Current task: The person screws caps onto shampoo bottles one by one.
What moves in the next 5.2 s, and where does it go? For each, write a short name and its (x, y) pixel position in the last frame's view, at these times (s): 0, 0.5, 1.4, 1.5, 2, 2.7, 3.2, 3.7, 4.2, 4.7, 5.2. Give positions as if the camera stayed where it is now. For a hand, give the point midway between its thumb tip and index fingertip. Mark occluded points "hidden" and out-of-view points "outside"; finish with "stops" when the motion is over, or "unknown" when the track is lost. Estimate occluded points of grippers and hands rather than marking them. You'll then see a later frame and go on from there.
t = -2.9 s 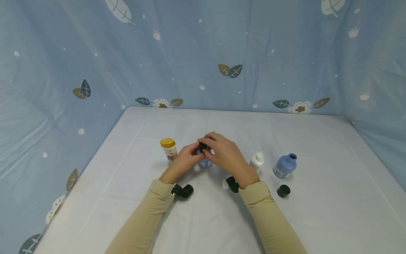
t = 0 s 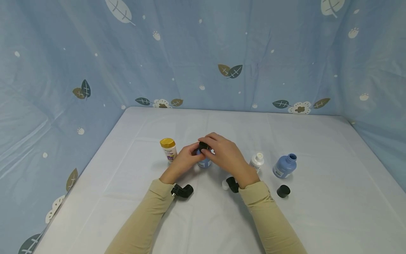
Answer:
small white bottle cap: (225, 184) (225, 184) (225, 184) (225, 184) (225, 184) (225, 184) (225, 184) (226, 184) (229, 179) (237, 165) (238, 145)
left hand: (205, 150) (206, 150) (202, 137) (202, 134) (203, 133) (231, 148) (240, 155) (241, 158) (239, 155) stops
right hand: (199, 147) (198, 148) (204, 137) (208, 134) (220, 143) (225, 177) (223, 188) (224, 187) (228, 182) (233, 163) (235, 147)

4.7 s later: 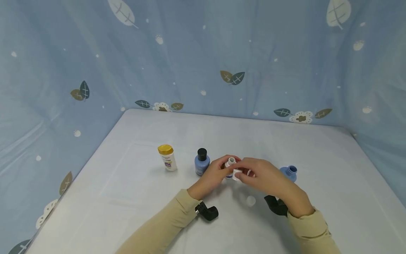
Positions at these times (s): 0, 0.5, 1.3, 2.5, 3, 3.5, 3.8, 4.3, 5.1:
small white bottle cap: (237, 175) (239, 155) (234, 159) (226, 165) (230, 160) (233, 159) stops
right hand: (233, 174) (235, 157) (232, 159) (223, 169) (229, 163) (231, 161) stops

